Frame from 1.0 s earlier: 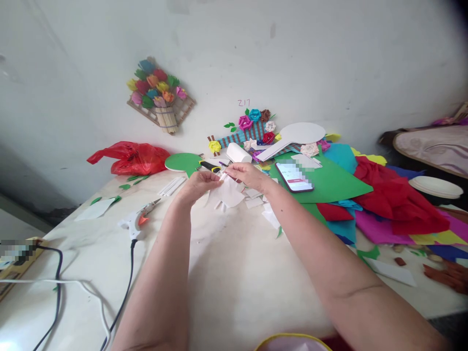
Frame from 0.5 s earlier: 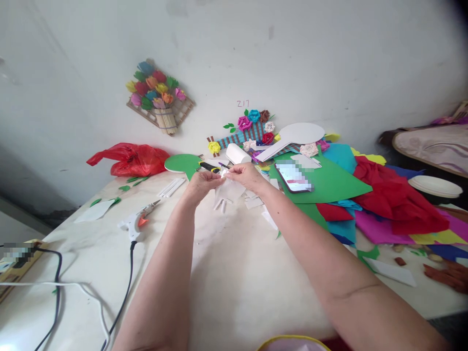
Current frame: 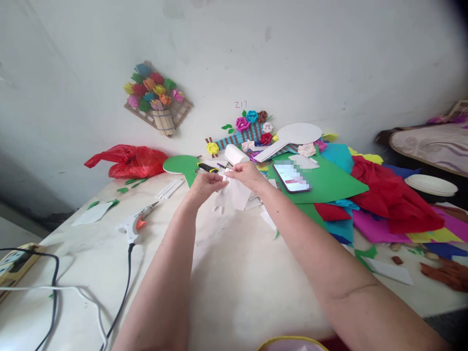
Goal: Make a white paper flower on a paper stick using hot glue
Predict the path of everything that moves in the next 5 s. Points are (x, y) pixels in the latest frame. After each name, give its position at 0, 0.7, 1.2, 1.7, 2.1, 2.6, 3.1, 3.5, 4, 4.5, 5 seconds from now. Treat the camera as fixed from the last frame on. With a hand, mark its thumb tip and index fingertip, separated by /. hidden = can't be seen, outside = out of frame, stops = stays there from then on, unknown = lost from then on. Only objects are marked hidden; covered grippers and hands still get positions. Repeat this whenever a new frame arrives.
white tissue flower on paper stick: (234, 190) (237, 200) (236, 201) (203, 198) (151, 197) (68, 211) (95, 185) (180, 181) (203, 198) (208, 202) (208, 204)
white hot glue gun: (132, 226) (132, 226) (132, 226) (132, 226) (132, 226) (126, 228) (168, 185) (228, 154) (237, 183) (231, 185) (230, 187)
left hand: (231, 183)/(224, 184) (227, 190)/(224, 190) (227, 190)/(223, 192) (192, 189)/(188, 190) (136, 192)/(135, 194) (73, 203)/(71, 209) (90, 180)/(91, 184) (174, 176)/(174, 180) (198, 191)/(198, 194) stops
right hand: (225, 173)/(232, 178) (226, 184)/(233, 186) (225, 184)/(231, 186) (207, 190)/(210, 187) (167, 194)/(167, 192) (125, 240)/(134, 228) (166, 192)/(170, 189) (218, 163)/(217, 161) (233, 187)/(233, 188) (228, 194)/(228, 200) (225, 199)/(230, 203)

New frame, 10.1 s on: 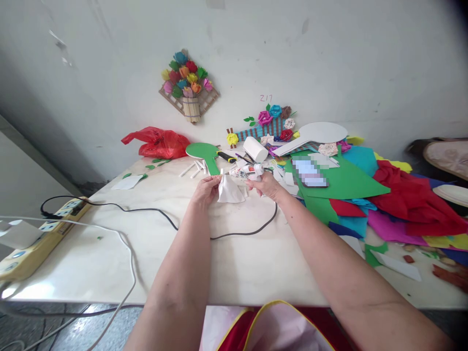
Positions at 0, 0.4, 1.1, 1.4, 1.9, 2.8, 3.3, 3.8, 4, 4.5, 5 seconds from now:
white tissue flower on paper stick: (230, 189) (230, 189) (230, 189) (230, 188) (230, 188) (230, 189) (229, 187) (230, 188) (230, 189) (206, 169) (211, 167)
left hand: (223, 179)/(221, 179) (223, 179)/(222, 179) (223, 179)/(222, 179) (222, 178)/(221, 179) (222, 178)/(221, 178) (222, 178)/(221, 179) (221, 177)/(219, 178) (222, 178)/(221, 178) (223, 179)/(223, 180) (196, 163)/(195, 164) (203, 158)/(201, 160)
right hand: (245, 182)/(250, 185) (243, 183)/(250, 187) (245, 181)/(249, 184) (242, 183)/(248, 185) (242, 186)/(247, 187) (242, 184)/(248, 184) (242, 185)/(245, 184) (243, 184)/(246, 184) (243, 182)/(247, 183) (246, 182)/(249, 176) (257, 185)/(253, 177)

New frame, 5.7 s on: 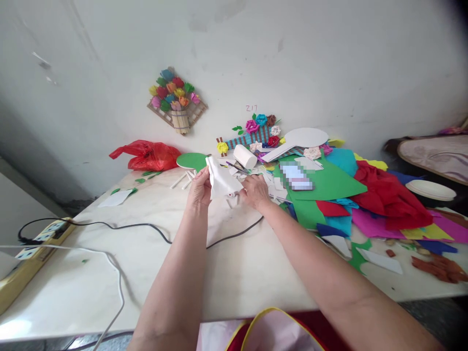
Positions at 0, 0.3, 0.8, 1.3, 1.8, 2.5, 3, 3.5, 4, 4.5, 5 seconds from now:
white tissue flower on paper stick: (221, 179) (229, 179) (227, 177) (232, 179) stops
left hand: (210, 167)/(210, 168) (218, 167)/(218, 166) (215, 171)/(214, 173) (222, 173)/(221, 175) (230, 176)/(228, 179) (225, 177)/(225, 180) (225, 178)/(225, 182) (221, 178)/(223, 180) (224, 178)/(224, 183) (224, 178)/(222, 183) (222, 177)/(220, 181)
right hand: (241, 190)/(241, 189) (225, 192)/(220, 182) (233, 192)/(226, 195) (231, 178)/(229, 176) (231, 183)/(232, 178) (231, 184)/(232, 182) stops

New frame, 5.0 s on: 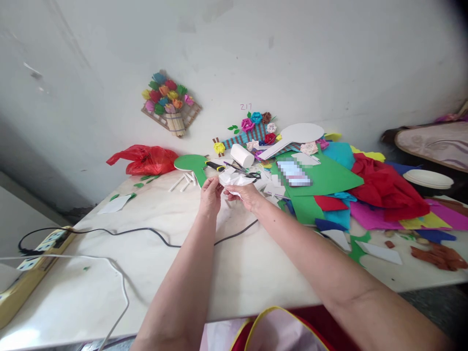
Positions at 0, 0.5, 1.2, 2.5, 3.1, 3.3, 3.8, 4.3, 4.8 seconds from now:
left hand: (218, 178)/(217, 181) (220, 180)/(220, 184) (212, 175)/(214, 180) (229, 179)/(226, 183) (230, 178)/(228, 182) (228, 178)/(226, 181) (227, 179)/(225, 179) (227, 179)/(225, 181) (230, 180)/(228, 184)
right hand: (225, 187)/(227, 184) (230, 182)/(227, 182) (234, 183)/(226, 181) (232, 178)/(233, 180) (233, 178)/(233, 180) (233, 179)/(233, 179) (235, 177)/(234, 180) (239, 175)/(236, 180) (233, 179)/(235, 181)

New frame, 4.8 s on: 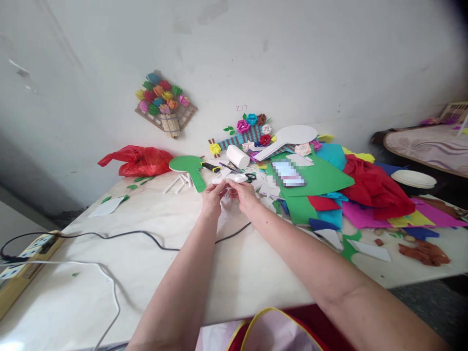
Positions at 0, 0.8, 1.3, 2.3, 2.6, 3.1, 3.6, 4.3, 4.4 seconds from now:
white tissue flower on paper stick: (230, 178) (215, 174) (217, 176) (212, 176) (208, 174) (207, 174) (215, 176) stops
dark-handled scissors: (247, 175) (247, 175) (240, 175) (229, 174) (216, 176) (209, 196) (214, 194) stops
left hand: (225, 181)/(223, 185) (202, 177)/(202, 178) (206, 179)/(206, 181) (201, 180)/(201, 181) (198, 180)/(198, 181) (201, 181)/(199, 181) (210, 180)/(208, 181) stops
right hand: (229, 180)/(230, 182) (247, 178)/(244, 176) (248, 181)/(248, 178) (234, 169)/(238, 170) (233, 172)/(235, 178) (223, 193)/(224, 201) stops

